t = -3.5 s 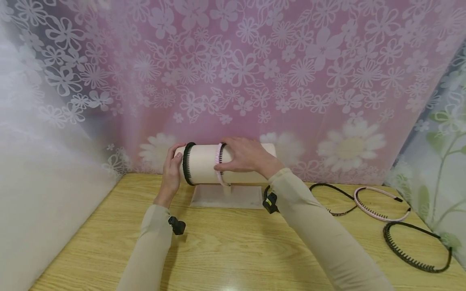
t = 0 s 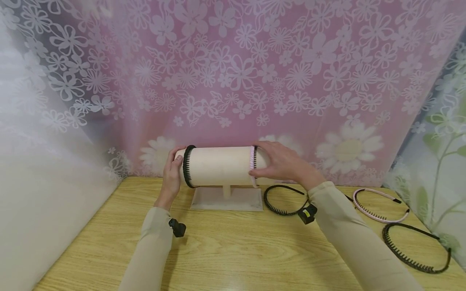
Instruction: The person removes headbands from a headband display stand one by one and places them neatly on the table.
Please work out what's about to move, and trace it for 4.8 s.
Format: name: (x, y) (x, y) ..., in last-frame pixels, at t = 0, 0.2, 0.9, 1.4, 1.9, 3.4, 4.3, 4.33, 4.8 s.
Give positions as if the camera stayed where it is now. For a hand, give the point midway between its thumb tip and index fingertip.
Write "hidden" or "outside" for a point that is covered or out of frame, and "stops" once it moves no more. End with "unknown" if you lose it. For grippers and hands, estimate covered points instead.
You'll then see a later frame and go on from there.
pink toothed headband: (253, 166) (254, 166) (260, 165) (264, 164) (266, 163) (270, 161) (283, 163) (284, 163) (297, 170)
right hand: (255, 158) (256, 158) (263, 158) (266, 158) (268, 159) (279, 169) (291, 172) (292, 173) (303, 182)

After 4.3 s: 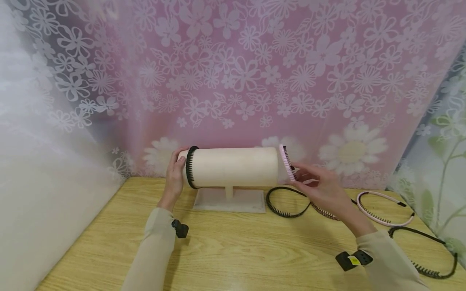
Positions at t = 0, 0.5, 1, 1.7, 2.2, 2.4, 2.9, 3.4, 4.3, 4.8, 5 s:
pink toothed headband: (287, 164) (300, 172) (312, 184) (319, 202) (326, 216) (329, 221) (336, 233) (343, 240) (354, 241) stops
right hand: (295, 174) (306, 184) (315, 197) (322, 218) (327, 232) (331, 239) (341, 251) (348, 260) (355, 261) (347, 245) (339, 231)

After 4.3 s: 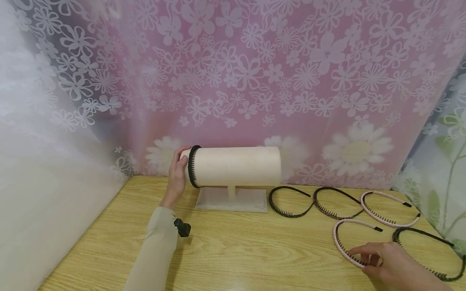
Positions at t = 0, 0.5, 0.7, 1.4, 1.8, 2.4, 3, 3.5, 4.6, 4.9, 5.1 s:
right hand: (358, 262) (351, 246) (342, 232) (323, 203) (312, 192) (294, 176) (266, 161) (246, 155) (223, 152) (217, 153) (213, 153)

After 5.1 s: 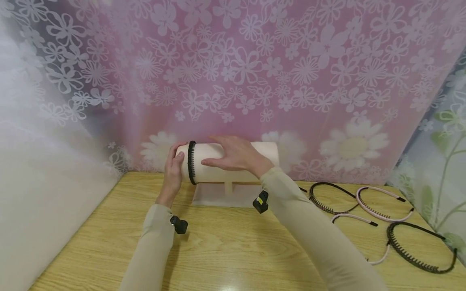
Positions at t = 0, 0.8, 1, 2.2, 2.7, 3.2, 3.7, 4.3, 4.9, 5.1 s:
black toothed headband: (191, 162) (191, 162) (191, 162) (198, 162) (199, 162) (204, 163) (209, 162) (214, 163) stops
right hand: (210, 149) (198, 153) (196, 154) (202, 154) (203, 155) (207, 156) (212, 157) (217, 157) stops

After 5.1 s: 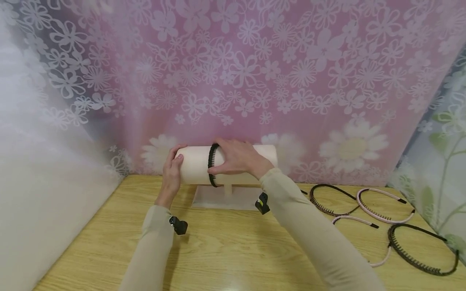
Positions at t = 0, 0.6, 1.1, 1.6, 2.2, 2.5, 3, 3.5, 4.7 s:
black toothed headband: (213, 165) (219, 164) (223, 164) (228, 164) (233, 165) (236, 165) (241, 165) (245, 165) (257, 165)
right hand: (216, 158) (222, 158) (226, 157) (230, 156) (235, 156) (238, 155) (243, 156) (247, 156) (259, 155)

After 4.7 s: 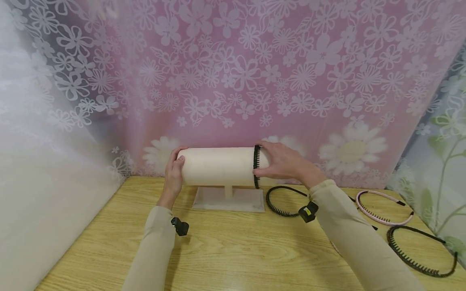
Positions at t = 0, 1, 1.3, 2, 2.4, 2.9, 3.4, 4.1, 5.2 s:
black toothed headband: (257, 167) (266, 166) (267, 167) (270, 165) (271, 164) (272, 164) (275, 163) (287, 168) (296, 218)
right hand: (259, 157) (267, 157) (268, 158) (273, 162) (276, 167) (281, 178) (283, 179) (295, 186) (301, 239)

